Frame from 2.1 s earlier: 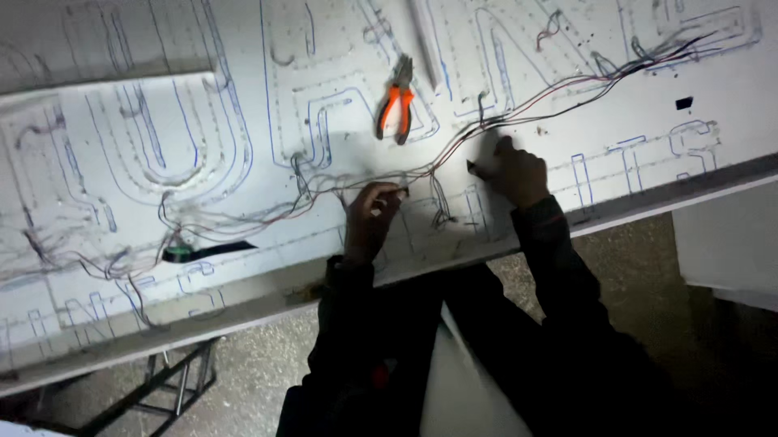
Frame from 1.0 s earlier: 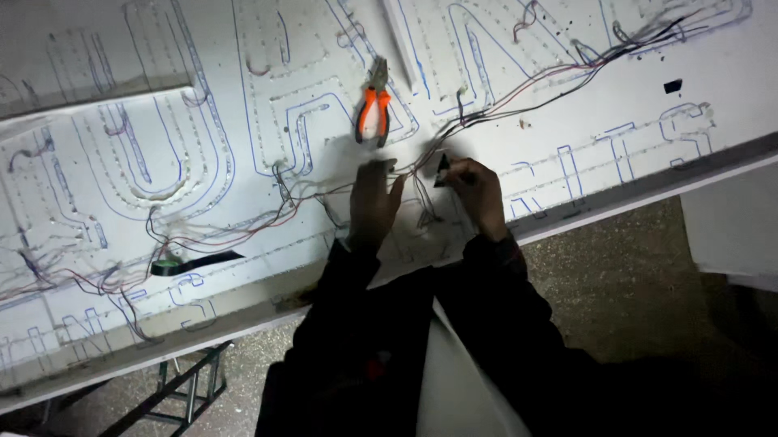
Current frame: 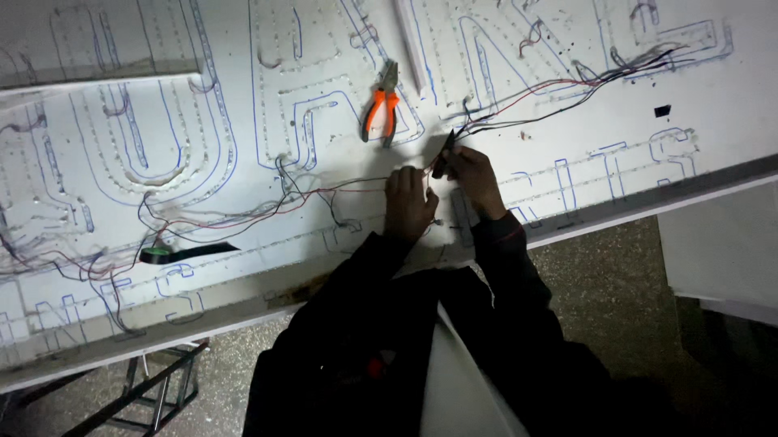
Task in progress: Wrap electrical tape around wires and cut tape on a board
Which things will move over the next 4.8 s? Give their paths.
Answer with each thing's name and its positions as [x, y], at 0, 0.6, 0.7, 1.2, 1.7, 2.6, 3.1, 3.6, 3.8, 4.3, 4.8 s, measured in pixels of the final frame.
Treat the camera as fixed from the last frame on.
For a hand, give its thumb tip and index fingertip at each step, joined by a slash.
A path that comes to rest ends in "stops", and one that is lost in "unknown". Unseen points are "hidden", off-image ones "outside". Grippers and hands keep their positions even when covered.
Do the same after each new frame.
black electrical tape strip: [445, 153] [447, 199] [443, 193] [436, 194] [445, 200] [448, 202] [432, 182] [432, 188] [431, 178] [426, 171] [433, 183]
left hand: [429, 191]/[421, 175] [424, 195]/[426, 193] [423, 189]/[423, 186] [430, 195]/[430, 186] [433, 199]/[432, 196] [423, 193]/[424, 184] [433, 186]/[436, 183] [429, 186]/[430, 187] [433, 187]/[435, 182] [432, 189]/[434, 180] [424, 186]/[422, 183]
right hand: [444, 150]/[445, 160] [444, 184]/[448, 191] [443, 190]/[447, 191] [441, 183]/[438, 183] [421, 191]/[430, 188] [432, 191]/[432, 184] [436, 165]/[441, 169] [431, 184]/[422, 174] [427, 175]/[428, 175] [421, 163]/[420, 162] [426, 159]/[429, 139]

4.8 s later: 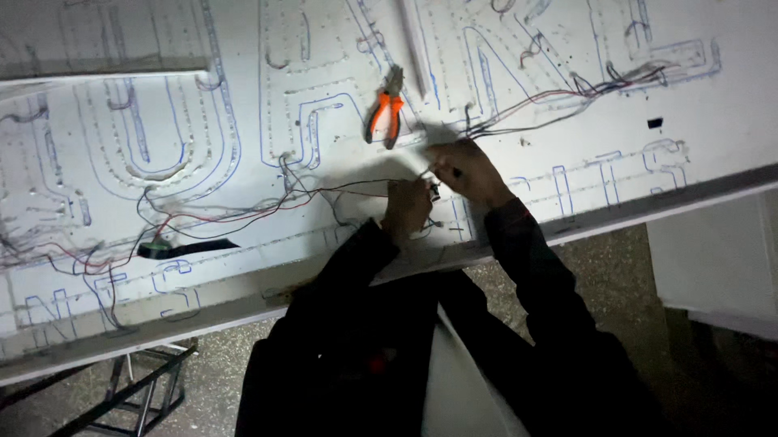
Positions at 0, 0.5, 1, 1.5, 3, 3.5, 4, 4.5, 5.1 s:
left hand: [426, 193]/[423, 190] [428, 193]/[427, 206] [434, 193]/[437, 195] [439, 189]/[433, 176] [442, 194]/[442, 189] [441, 185]/[449, 177] [440, 189]/[439, 194] [437, 187]/[433, 193] [435, 192]/[434, 174]
right hand: [430, 166]/[433, 146] [431, 204]/[428, 198] [434, 175]/[437, 169] [433, 164]/[437, 165] [445, 174]/[448, 166] [428, 168]/[435, 171] [446, 175]/[436, 165] [437, 192]/[439, 183] [429, 166]/[438, 166]

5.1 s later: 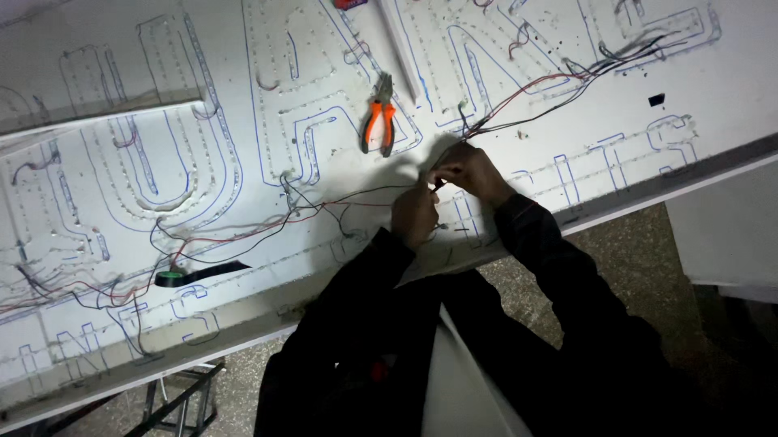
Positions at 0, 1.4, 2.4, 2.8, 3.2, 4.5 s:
left hand: [433, 197]/[430, 179] [440, 192]/[443, 200] [433, 186]/[432, 183] [435, 192]/[439, 191] [437, 193]/[439, 188] [431, 187]/[435, 185]
right hand: [423, 173]/[432, 172] [436, 185]/[441, 176] [437, 170]/[437, 167] [441, 189]/[439, 185] stops

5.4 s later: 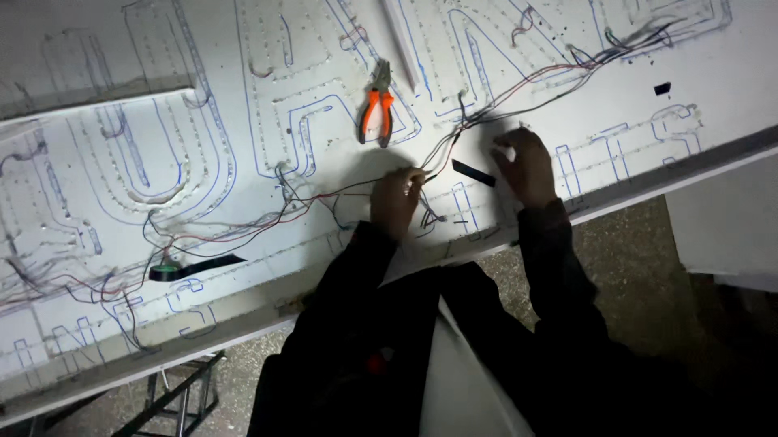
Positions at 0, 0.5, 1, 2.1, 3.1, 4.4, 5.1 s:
black electrical tape strip: [474, 172] [475, 176] [473, 172] [475, 204] [481, 210] [438, 158] [431, 182]
left hand: [424, 179]/[421, 174] [431, 181]/[431, 177] [427, 179]/[428, 176] [450, 196]/[468, 196] [456, 228]/[453, 194] [422, 186]/[421, 183] [422, 188]/[418, 187]
right hand: [491, 148]/[495, 142] [497, 193]/[499, 173] [488, 182]/[495, 178] [483, 201]/[475, 202] [477, 212]/[475, 213] [437, 154]/[430, 167] [436, 177]/[434, 181]

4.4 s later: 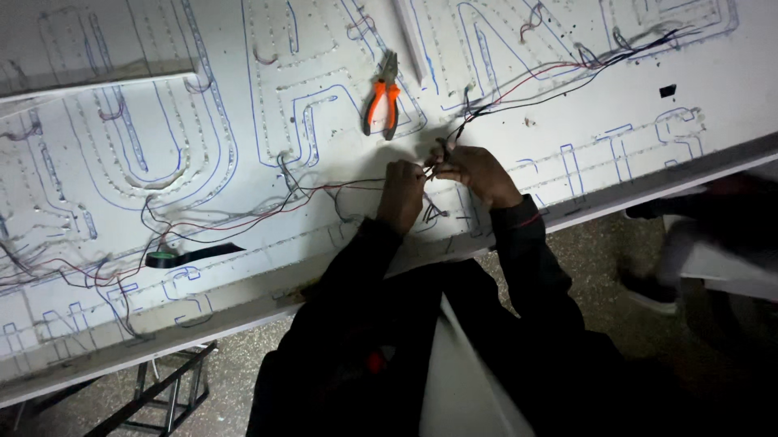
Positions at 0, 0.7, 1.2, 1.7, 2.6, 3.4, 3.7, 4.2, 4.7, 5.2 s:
black electrical tape strip: [442, 151] [434, 176] [428, 176] [427, 178] [434, 180] [424, 153] [420, 147] [432, 151] [435, 150] [428, 159]
right hand: [441, 146]/[434, 160] [438, 171]/[436, 175] [429, 176]/[426, 174] [433, 179]/[430, 175] [443, 159]/[436, 145] [418, 151]/[429, 157] [417, 150]/[424, 151] [423, 141]/[426, 139] [436, 123]/[440, 132] [437, 174]/[444, 172]

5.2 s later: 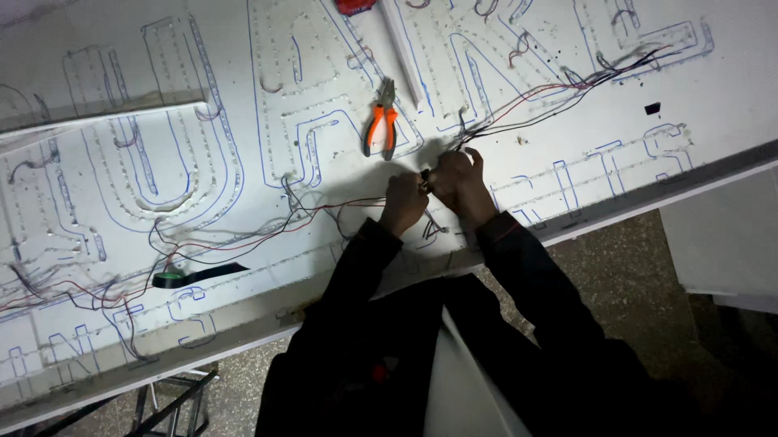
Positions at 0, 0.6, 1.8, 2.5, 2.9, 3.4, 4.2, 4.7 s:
left hand: [423, 192]/[423, 191] [420, 182]/[424, 188] [427, 186]/[426, 186] [426, 189]/[423, 184] [428, 187]/[418, 166] [429, 184]/[426, 181] [424, 189]/[431, 190] [420, 186]/[433, 178]
right hand: [435, 191]/[441, 189] [430, 191]/[432, 177] [431, 172]/[429, 167] [441, 176]/[437, 172] [421, 177]/[423, 170] [422, 171]/[427, 172] [425, 178]/[429, 167] [424, 186]/[427, 181]

